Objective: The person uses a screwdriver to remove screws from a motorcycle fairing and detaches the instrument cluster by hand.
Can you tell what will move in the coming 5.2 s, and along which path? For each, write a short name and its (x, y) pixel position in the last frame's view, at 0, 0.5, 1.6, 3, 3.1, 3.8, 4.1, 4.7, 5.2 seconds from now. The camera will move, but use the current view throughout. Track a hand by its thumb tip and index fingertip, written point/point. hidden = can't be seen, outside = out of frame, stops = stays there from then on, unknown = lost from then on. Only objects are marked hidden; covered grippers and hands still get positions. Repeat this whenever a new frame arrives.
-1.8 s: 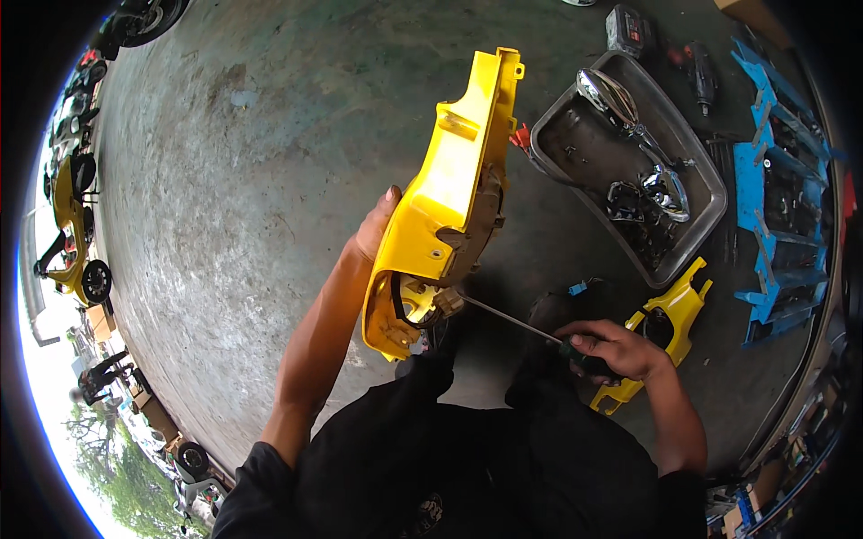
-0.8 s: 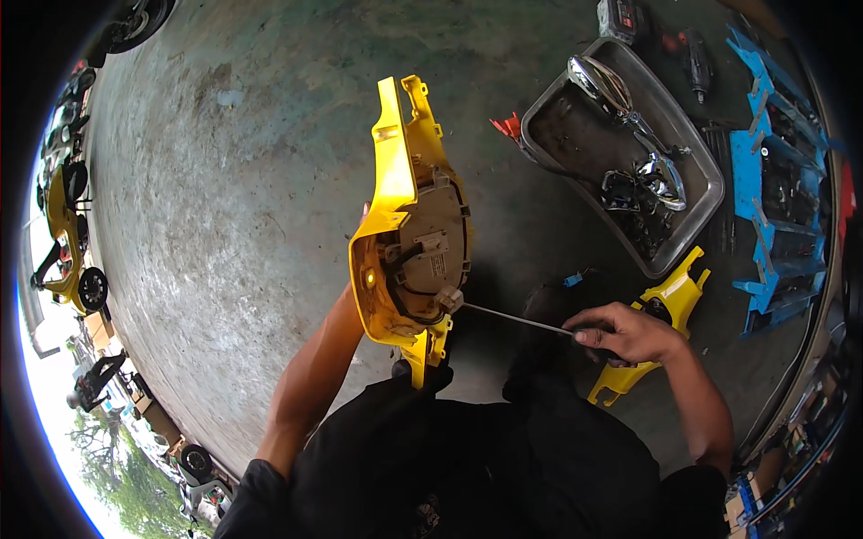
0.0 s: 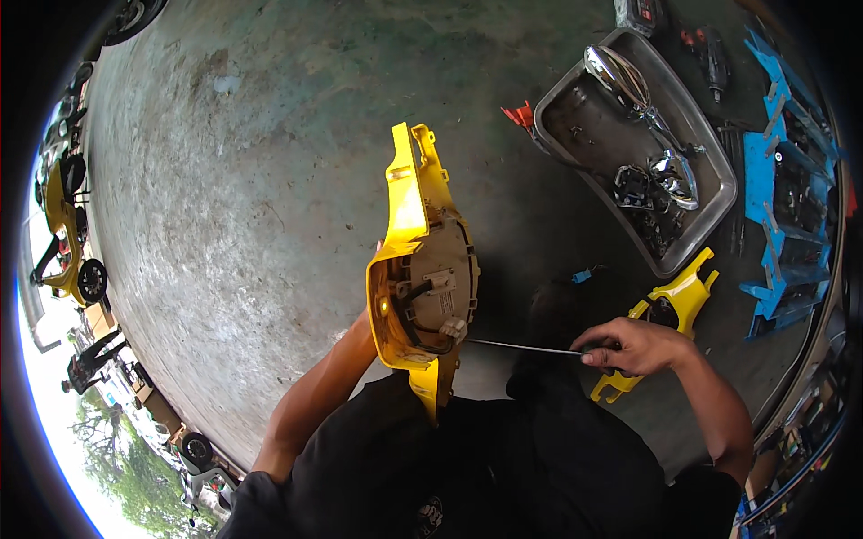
green-handled screwdriver: (560, 352) (552, 333) (552, 347) (559, 345) (562, 345) (558, 337) (566, 337) (560, 339) (560, 341)
left hand: (388, 239)/(453, 249) (402, 246)/(448, 247) (393, 240)/(447, 248) (405, 237)/(455, 244) (405, 238)/(455, 245) (406, 245)/(451, 248) (397, 234)/(453, 243) unknown
right hand: (584, 362)/(575, 348) (578, 348)/(574, 326) (587, 350)/(574, 335) (603, 368)/(606, 336) (603, 366)/(607, 334) (612, 337)/(623, 319) (630, 330)/(626, 314) (613, 347)/(622, 327) (623, 340)/(623, 329)

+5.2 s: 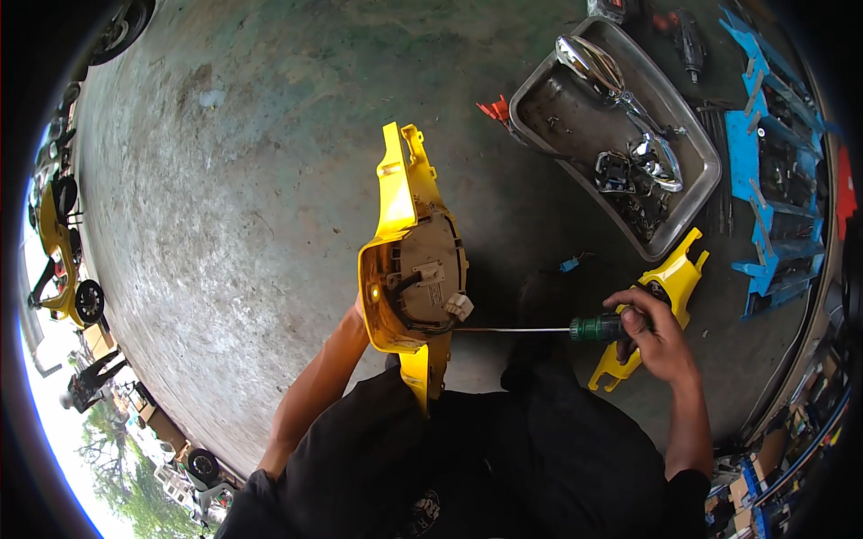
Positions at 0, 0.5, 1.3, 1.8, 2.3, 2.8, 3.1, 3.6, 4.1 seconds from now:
green-handled screwdriver: (550, 329) (552, 322) (557, 287) (583, 271) (606, 190) (624, 184) (634, 205) (585, 223) (598, 275)
right hand: (614, 322)/(614, 312) (624, 306)/(624, 285) (626, 294)/(624, 264) (689, 283)/(674, 229) (570, 207)/(583, 191) (584, 206)/(583, 166) (626, 203)/(620, 177) (576, 201)/(573, 184) (572, 254)/(575, 239)

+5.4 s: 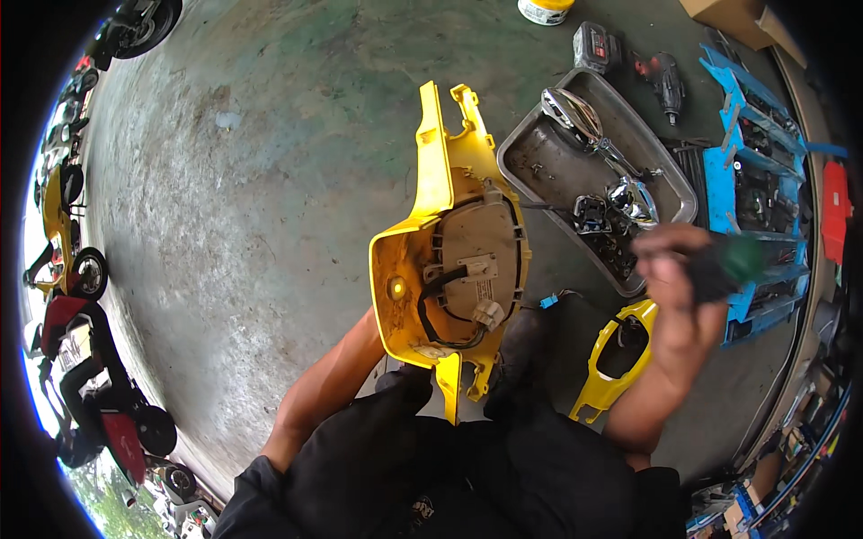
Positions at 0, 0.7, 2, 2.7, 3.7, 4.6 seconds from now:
dirty yellow handlebar fairing: hidden (472, 248) (449, 250) (465, 269) (453, 244) (453, 246)
green-handled screwdriver: (674, 256) (546, 240) (656, 255) (608, 267) (624, 274) (582, 290)
gray instrument cluster: hidden (500, 288) (590, 292) stops
right hand: (663, 257)/(657, 239) (504, 265)/(522, 254) (643, 262)/(659, 250) (767, 263)/(694, 259) (783, 318)/(726, 299) (727, 340)/(659, 307)

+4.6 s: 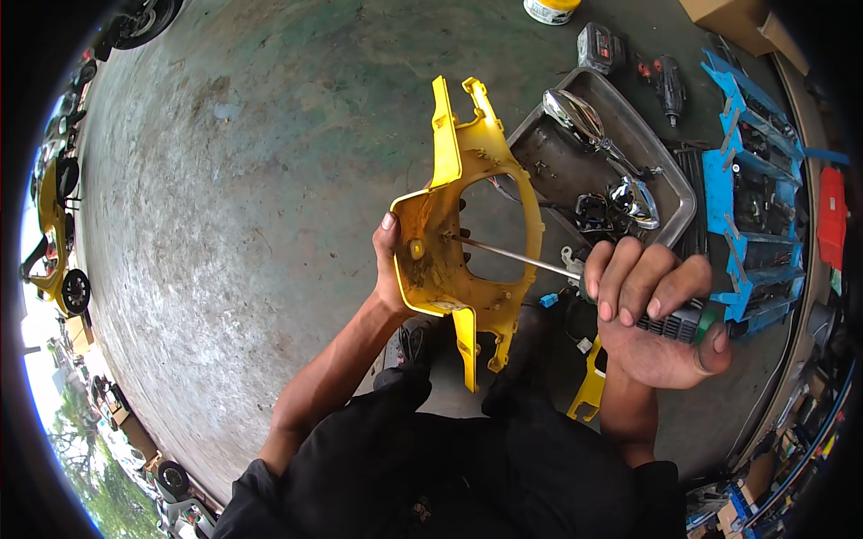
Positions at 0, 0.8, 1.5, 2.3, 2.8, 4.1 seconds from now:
dirty yellow handlebar fairing: (448, 240) (402, 178) (401, 183) (398, 181) (393, 187) (410, 190)
green-handled screwdriver: (587, 280) (533, 256) (527, 265) (532, 231) (530, 235) (534, 258)
left hand: (381, 213)/(446, 190) (374, 235)/(384, 138) (365, 235)/(388, 150) (353, 215)/(383, 150) (352, 215)/(381, 154) (364, 210)/(396, 159)
right hand: (732, 327)/(664, 296) (575, 294)/(579, 254) (565, 301)/(557, 261) (596, 257)/(611, 228) (597, 243)/(608, 219) (579, 293)/(588, 253)

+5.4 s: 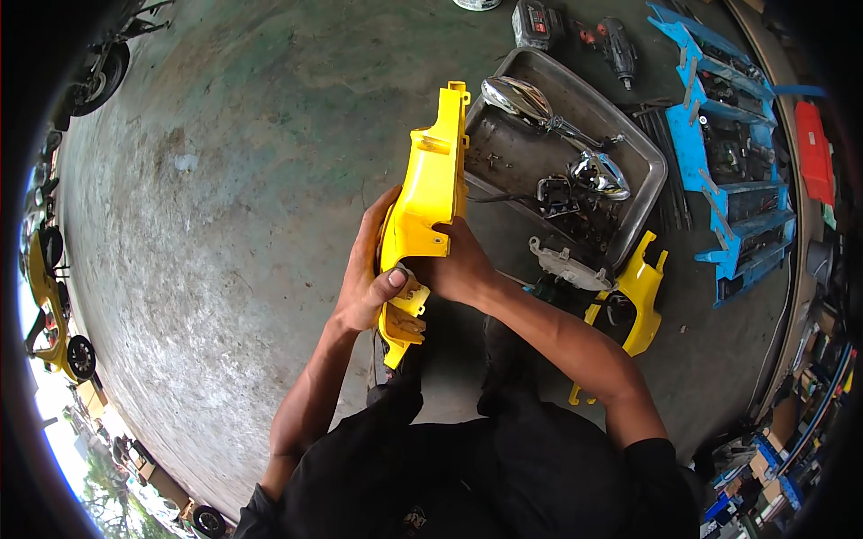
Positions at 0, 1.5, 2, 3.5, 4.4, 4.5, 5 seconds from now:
dirty yellow handlebar fairing: (426, 216) (738, 366) (665, 367) stops
clean yellow handlebar fairing: (628, 307) (628, 307) (628, 307) (547, 257) (443, 243) (438, 242) (372, 173)
switch unit with blue connector: (615, 309) (615, 309) (615, 309) (552, 328) (494, 325) (492, 325) (464, 323)
left hand: (407, 277)/(399, 191) (362, 214)/(394, 198) (350, 220)/(383, 210) (538, 347)/(546, 320) (334, 245)/(408, 213) (341, 248)/(401, 214) (303, 201)/(325, 185)
right hand: (403, 257)/(397, 244) (704, 373)/(706, 385) (619, 340)/(652, 336) (597, 277)/(581, 254) (462, 266)/(451, 231) (456, 260)/(451, 225) (465, 330)/(451, 307)

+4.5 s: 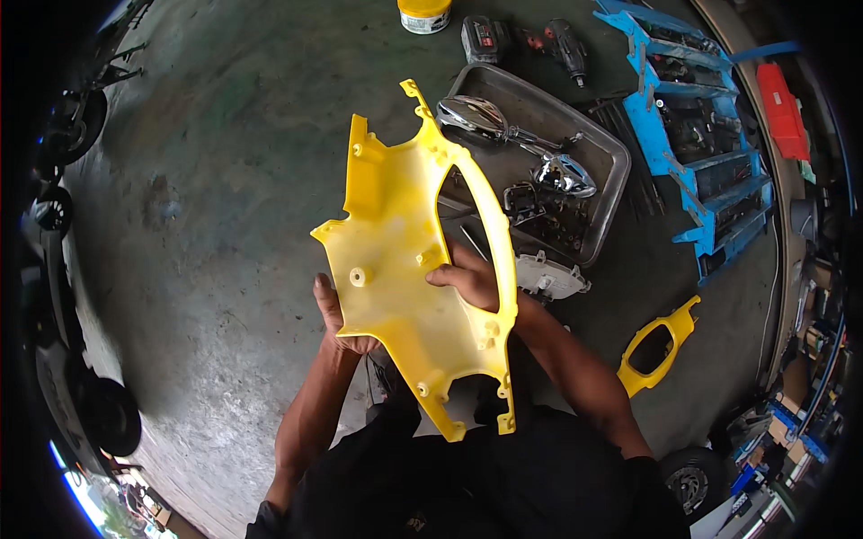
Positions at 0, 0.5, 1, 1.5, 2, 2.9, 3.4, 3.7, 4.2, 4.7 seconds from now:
gray instrument cluster: (550, 278) (550, 278) (550, 278) (550, 278) (550, 278) (539, 274) (585, 277) (528, 229) (489, 224) (492, 238)
clean yellow handlebar fairing: (415, 263) (343, 204) (336, 201) (351, 199) (315, 184) (353, 204) (366, 205) (424, 219) (439, 222) (433, 224)
switch unit with blue connector: (480, 336) (453, 338) (674, 319) (516, 236) (620, 235) (572, 231) (572, 231) hidden hidden hidden
left hand: (320, 278)/(373, 240) (282, 238)/(300, 220) (313, 248)/(303, 217) (331, 250)/(322, 218) (287, 244)/(277, 219) (328, 253)/(316, 226) (343, 250)/(337, 225) (386, 249)/(390, 224) (414, 269)/(403, 225) (326, 249)/(401, 232)
right hand: (430, 277)/(423, 244) (454, 344)/(437, 324) (679, 399)/(679, 273) (515, 286)/(542, 172) (639, 269)/(638, 227) (544, 280)/(562, 255) (602, 269)/(615, 256) (563, 211)/(566, 205) (504, 212)/(529, 196) (524, 216)/(511, 190)

